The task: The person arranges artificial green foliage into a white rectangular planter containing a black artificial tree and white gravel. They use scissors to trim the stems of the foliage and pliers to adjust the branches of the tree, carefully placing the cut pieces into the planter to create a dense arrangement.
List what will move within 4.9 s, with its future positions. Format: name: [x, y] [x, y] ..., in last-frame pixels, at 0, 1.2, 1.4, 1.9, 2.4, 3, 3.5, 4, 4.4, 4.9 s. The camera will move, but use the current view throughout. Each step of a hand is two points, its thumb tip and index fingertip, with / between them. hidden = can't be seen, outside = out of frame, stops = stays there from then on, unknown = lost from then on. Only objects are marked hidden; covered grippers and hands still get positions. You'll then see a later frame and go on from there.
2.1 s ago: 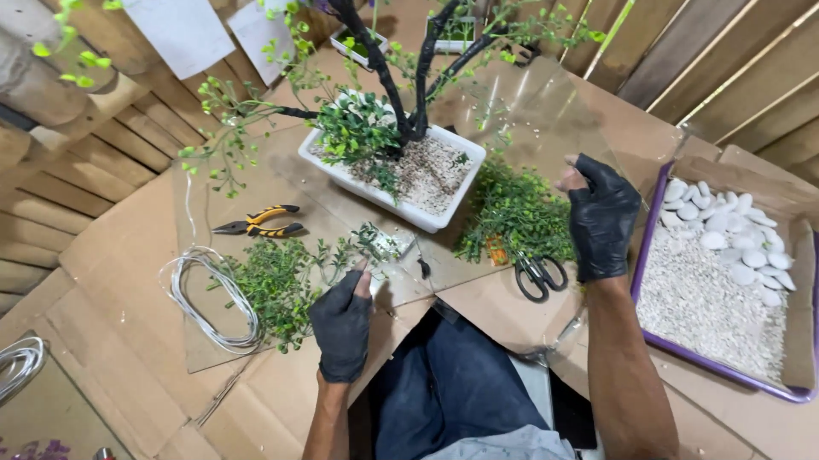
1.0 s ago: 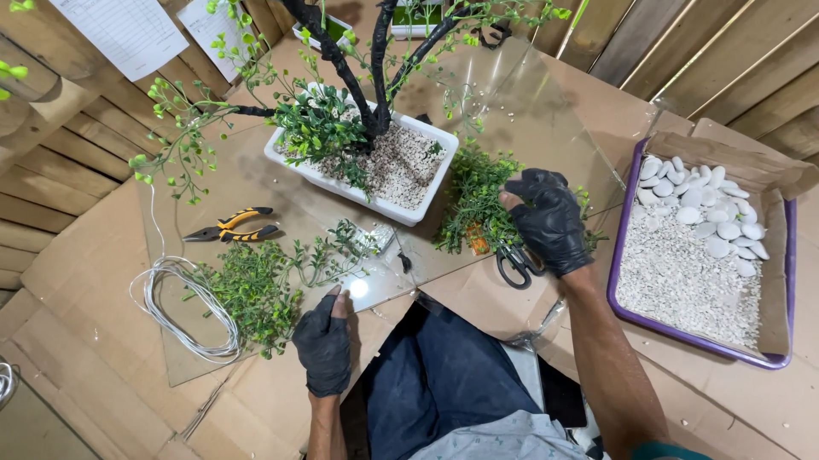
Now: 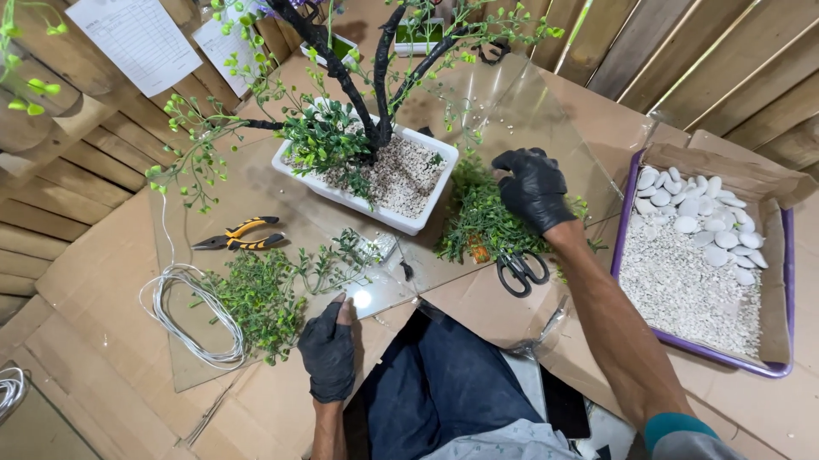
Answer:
tangled bunch of green artificial foliage: [491, 215] [511, 216] [512, 214] [516, 214] [514, 216] [506, 221] [509, 213] [509, 212] [503, 211] [529, 207]
left hand: [348, 313]/[344, 299] [349, 312]/[346, 299] [348, 313]/[344, 301] [368, 315]/[371, 307] [510, 226]/[447, 173] [495, 205]/[483, 191] [475, 200]/[460, 182] [461, 197]/[458, 184] [451, 202]/[445, 184] [461, 198]/[453, 181]
right hand: [498, 170]/[492, 163] [539, 158]/[534, 151] [542, 161]/[538, 152] [545, 165]/[541, 155] [515, 190]/[516, 179] [502, 202]/[504, 182] [528, 169]/[539, 158] [536, 175]/[546, 163] [533, 196]/[541, 182] [476, 228]/[492, 210]

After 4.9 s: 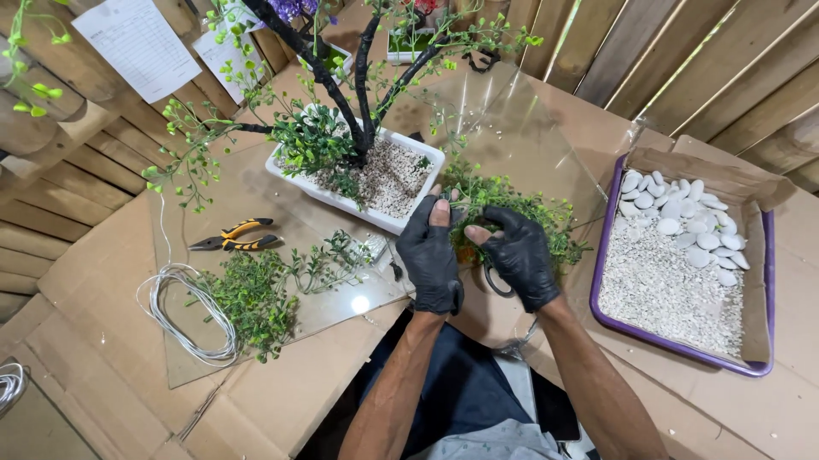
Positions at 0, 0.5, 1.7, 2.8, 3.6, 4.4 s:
small dark green leafy sprig: hidden hidden hidden [468, 277] [430, 243] [407, 192]
tangled bunch of green artificial foliage: [509, 210] [503, 211] [488, 213] [508, 220] stops
left hand: [444, 201]/[437, 185] [454, 194]/[426, 177] [452, 237]/[442, 206] [461, 263]/[463, 242] [412, 239]/[407, 233] [369, 208]/[357, 190]
right hand: [461, 230]/[477, 214] [499, 226]/[504, 217] [496, 212]/[503, 211] [461, 246]/[460, 242] [433, 254]/[439, 233] [386, 197]/[397, 186]

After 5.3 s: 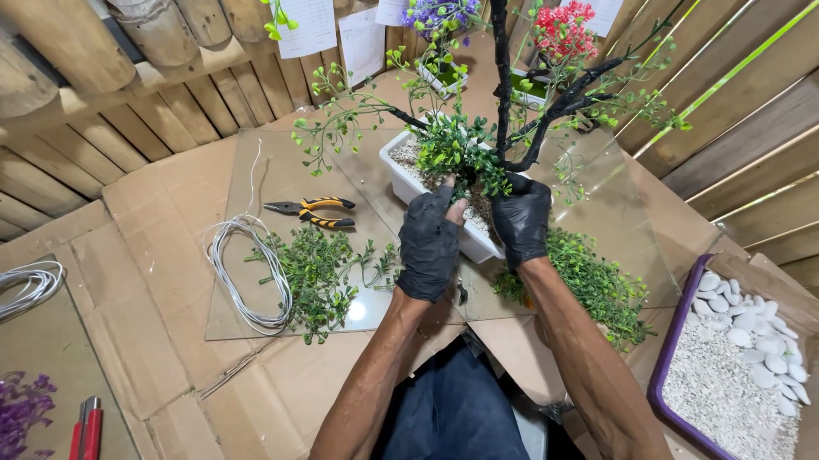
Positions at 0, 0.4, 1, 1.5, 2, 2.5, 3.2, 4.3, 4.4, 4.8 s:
left hand: [465, 203]/[452, 180] [458, 198]/[444, 177] [454, 184]/[445, 171] [453, 177]/[449, 170] [454, 182]/[440, 168] [458, 185]/[445, 170] [449, 196]/[431, 174] stops

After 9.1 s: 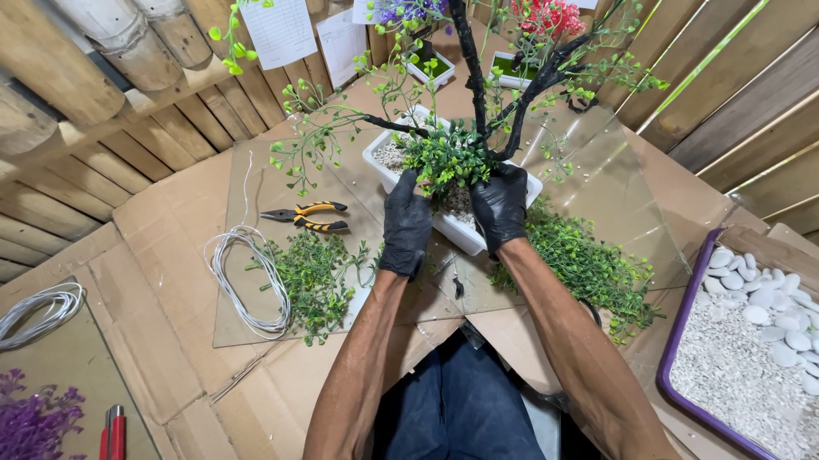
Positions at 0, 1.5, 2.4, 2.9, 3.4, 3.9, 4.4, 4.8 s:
left hand: [425, 189]/[411, 170] [413, 184]/[402, 172] [453, 236]/[426, 202] [462, 234]/[428, 199] [448, 233]/[427, 205] [445, 233]/[425, 205] [442, 234]/[424, 204] [450, 234]/[432, 203]
right hand: [467, 180]/[476, 186] [483, 200]/[493, 176] [550, 249]/[558, 237] [553, 250]/[563, 242] [556, 257]/[565, 243] stops

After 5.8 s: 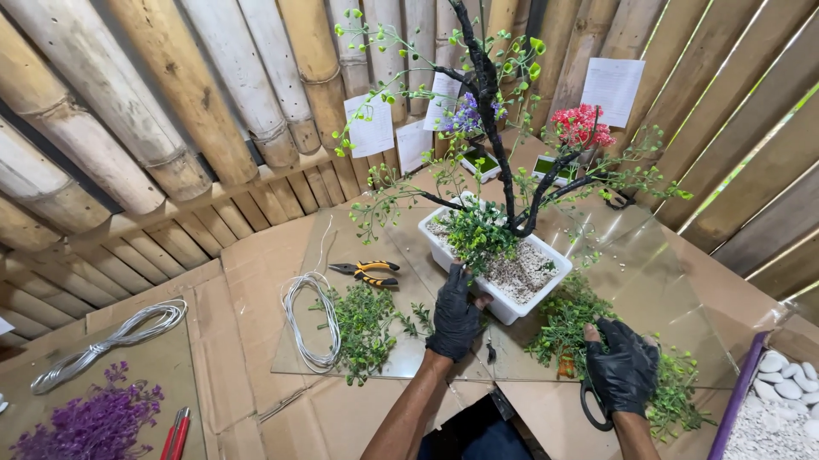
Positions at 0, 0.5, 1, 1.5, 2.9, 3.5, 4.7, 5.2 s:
left hand: [483, 293]/[468, 266] [483, 292]/[467, 267] [445, 296]/[451, 286] [484, 108]/[459, 64] [501, 91]/[491, 72] [463, 327]/[460, 320] [449, 329]/[458, 313] [450, 322]/[452, 312]

